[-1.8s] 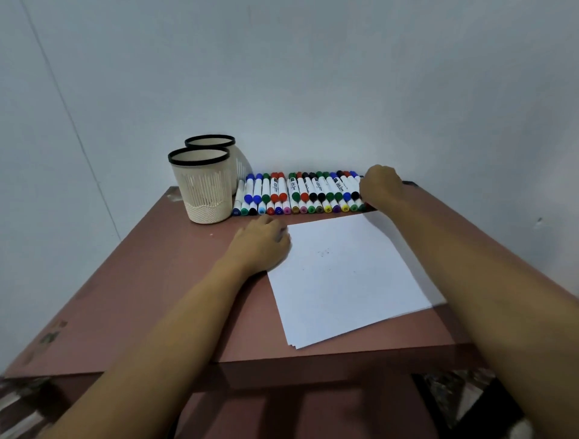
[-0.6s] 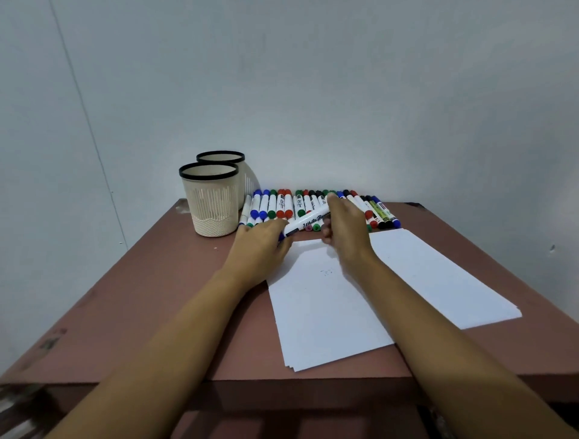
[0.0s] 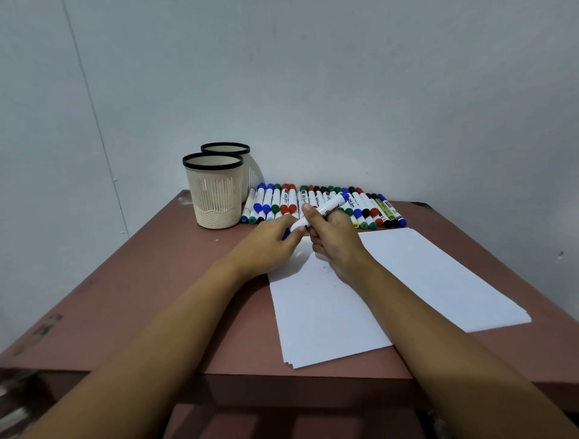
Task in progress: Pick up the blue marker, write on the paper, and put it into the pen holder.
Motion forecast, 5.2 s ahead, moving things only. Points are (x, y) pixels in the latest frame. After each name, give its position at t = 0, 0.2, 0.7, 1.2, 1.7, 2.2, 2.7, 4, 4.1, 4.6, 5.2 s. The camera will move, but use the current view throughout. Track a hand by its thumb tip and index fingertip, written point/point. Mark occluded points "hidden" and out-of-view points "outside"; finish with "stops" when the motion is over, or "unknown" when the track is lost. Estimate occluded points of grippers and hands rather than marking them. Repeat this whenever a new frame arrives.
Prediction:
blue whiteboard marker: (317, 213) (316, 212) (334, 198) (297, 204) (303, 214) (292, 216) (296, 214) (300, 212) (300, 211) (302, 209) (310, 209)
blue marker cap: (286, 233) (285, 232) (269, 221) (248, 218) stops
left hand: (305, 224)/(299, 236) (305, 224)/(297, 237) (289, 204)/(286, 214) (250, 220)/(256, 207) (259, 221)/(260, 209) (251, 221)/(249, 212) (253, 221)/(252, 212) stops
right hand: (303, 204)/(304, 222) (303, 203)/(303, 221) (327, 184)/(323, 200) (279, 215)/(283, 205) (281, 225)/(283, 228) (270, 229)/(273, 230) (272, 224)/(276, 228) (276, 221)/(283, 227) (276, 221)/(283, 227) (278, 217)/(286, 225) (286, 215)/(288, 220)

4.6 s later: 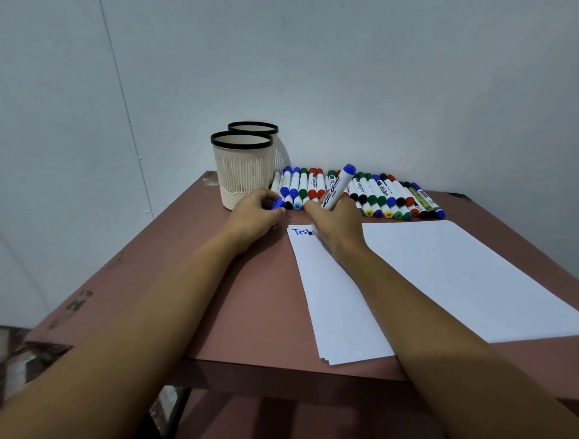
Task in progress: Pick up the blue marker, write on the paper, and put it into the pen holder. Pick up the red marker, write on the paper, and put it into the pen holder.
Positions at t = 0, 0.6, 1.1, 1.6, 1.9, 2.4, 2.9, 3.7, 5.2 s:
blue whiteboard marker: (335, 195) (344, 194) (340, 190) (332, 189) (330, 190) (303, 157) (244, 102) (250, 127) (250, 127)
red whiteboard marker: (401, 190) (401, 190) (401, 190) (401, 190) (401, 190) (401, 190) (401, 190) (401, 190) (399, 161)
blue marker cap: (278, 205) (279, 205) (293, 206) (297, 202) (296, 203) (273, 155) (236, 80) (250, 124) (250, 124)
left hand: (283, 208)/(282, 199) (284, 205)/(284, 196) (297, 206)/(297, 195) (304, 202)/(306, 197) (303, 203)/(308, 202) (282, 153)/(280, 153) (231, 90)/(234, 94) (291, 178)/(293, 179) (286, 212)/(291, 210)
right hand: (308, 202)/(317, 211) (316, 200)/(319, 205) (321, 192)/(319, 196) (311, 186)/(311, 200) (310, 188)/(309, 201) (334, 194)/(325, 206) (315, 217)/(311, 219) (317, 218)/(315, 226) (414, 166)/(412, 169)

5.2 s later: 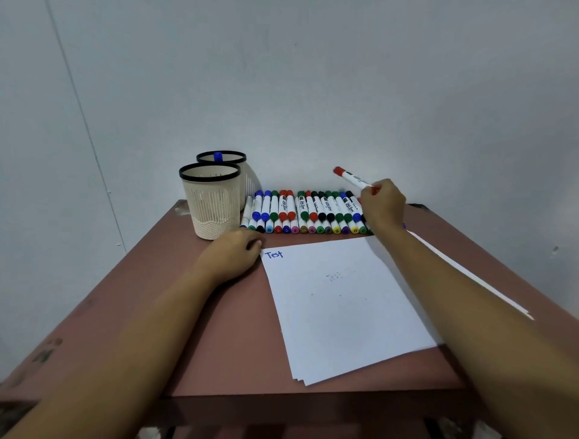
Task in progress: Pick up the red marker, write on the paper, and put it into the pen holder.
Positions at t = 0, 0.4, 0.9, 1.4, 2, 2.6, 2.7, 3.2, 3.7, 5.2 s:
red whiteboard marker: (358, 182) (291, 220) (294, 222) (296, 220) (299, 213) (309, 222) (305, 224) (302, 227) (302, 226) (306, 223)
red marker cap: (339, 171) hidden hidden hidden (258, 232) (251, 229) (252, 231) stops
left hand: (259, 237)/(264, 234) (276, 238)/(273, 216) (282, 233)/(278, 226) (286, 231)/(282, 234) (283, 223)/(273, 223) (257, 229)/(259, 215) (259, 231)/(259, 221) stops
right hand: (372, 186)/(371, 188) (309, 201)/(305, 214) (291, 207)/(290, 229) (295, 205)/(289, 222) (307, 195)/(301, 208) (283, 237)/(286, 236) (281, 240)/(285, 239) (277, 244)/(280, 241) (277, 244)/(281, 244) (279, 236)/(284, 236)

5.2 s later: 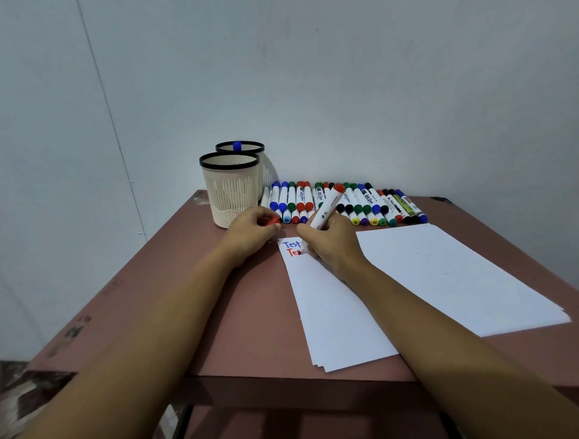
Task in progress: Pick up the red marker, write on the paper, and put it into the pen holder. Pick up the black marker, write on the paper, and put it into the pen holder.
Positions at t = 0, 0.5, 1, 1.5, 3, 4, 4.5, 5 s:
red whiteboard marker: (325, 213) (327, 211) (329, 211) (349, 204) (298, 133) (254, 145) (238, 149) (238, 149)
red marker cap: (272, 221) (274, 221) (276, 219) (289, 223) (263, 112) (244, 140) (238, 149) (238, 149)
left hand: (279, 221)/(279, 212) (280, 220)/(282, 209) (282, 218)/(287, 206) (297, 226)/(296, 214) (279, 114)/(279, 119) (265, 123)/(264, 120) (286, 232)/(288, 224) (285, 232)/(286, 225)
right hand: (297, 225)/(302, 225) (302, 221)/(308, 222) (304, 218)/(308, 220) (322, 205)/(321, 205) (350, 185)/(319, 198) (309, 228)/(304, 232) (310, 225)/(309, 233) (389, 199)/(388, 204)

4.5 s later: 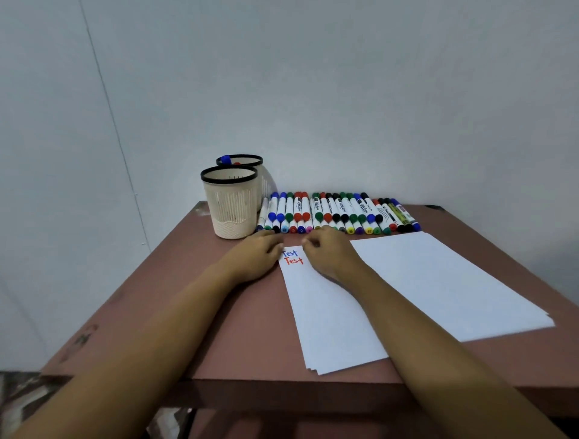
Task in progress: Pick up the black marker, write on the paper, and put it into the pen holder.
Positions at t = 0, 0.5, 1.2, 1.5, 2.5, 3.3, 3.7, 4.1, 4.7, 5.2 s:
black whiteboard marker: (371, 207) (373, 199) (376, 189) (319, 217) (313, 227) (310, 221) (338, 214) (327, 225) (319, 231) (316, 231)
black marker cap: hidden hidden (360, 181) (289, 218) (283, 240) (272, 231) (267, 227) (265, 230) (268, 235) (270, 236)
left hand: (283, 242)/(286, 234) (283, 242)/(284, 235) (282, 239)/(285, 233) (281, 222)/(278, 207) (303, 232)/(297, 246) (305, 230)/(308, 236) (280, 212)/(286, 216) (266, 229)/(269, 209) (276, 239)/(272, 227) (278, 238)/(275, 227)
right hand: (307, 235)/(306, 243) (383, 209)/(383, 214) (393, 195)/(389, 202) (349, 206)/(348, 217) (309, 214)/(305, 225) (310, 211)/(306, 219) (341, 200)/(329, 206) (304, 243)/(304, 242) (296, 253)/(300, 254) (293, 254)/(300, 252)

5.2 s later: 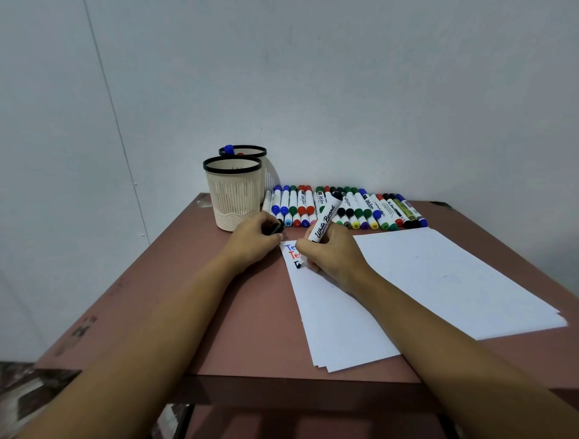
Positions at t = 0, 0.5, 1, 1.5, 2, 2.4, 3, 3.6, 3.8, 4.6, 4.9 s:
black whiteboard marker: (323, 224) (327, 221) (330, 221) (327, 222) (329, 220) (330, 220) (348, 210) (333, 215) (334, 214) (335, 207) (307, 186)
black marker cap: (273, 228) (274, 228) (274, 229) (275, 230) (275, 229) (275, 230) (288, 227) (296, 228) (297, 227) (297, 217) (270, 183)
left hand: (282, 231)/(279, 220) (282, 231)/(281, 220) (282, 232)/(281, 220) (282, 233)/(282, 221) (282, 233)/(282, 222) (282, 232)/(283, 220) (295, 229)/(294, 216) (310, 229)/(312, 228) (309, 227)/(312, 234) (307, 220)/(311, 229) (283, 183)/(284, 186)
right hand: (298, 247)/(305, 245) (302, 245)/(309, 247) (305, 242)/(315, 243) (304, 243)/(311, 244) (306, 238)/(314, 238) (306, 238)/(316, 239) (318, 211)/(318, 213) (310, 213)/(313, 222) (310, 214)/(313, 224) (310, 208)/(311, 217) (344, 207)/(335, 213)

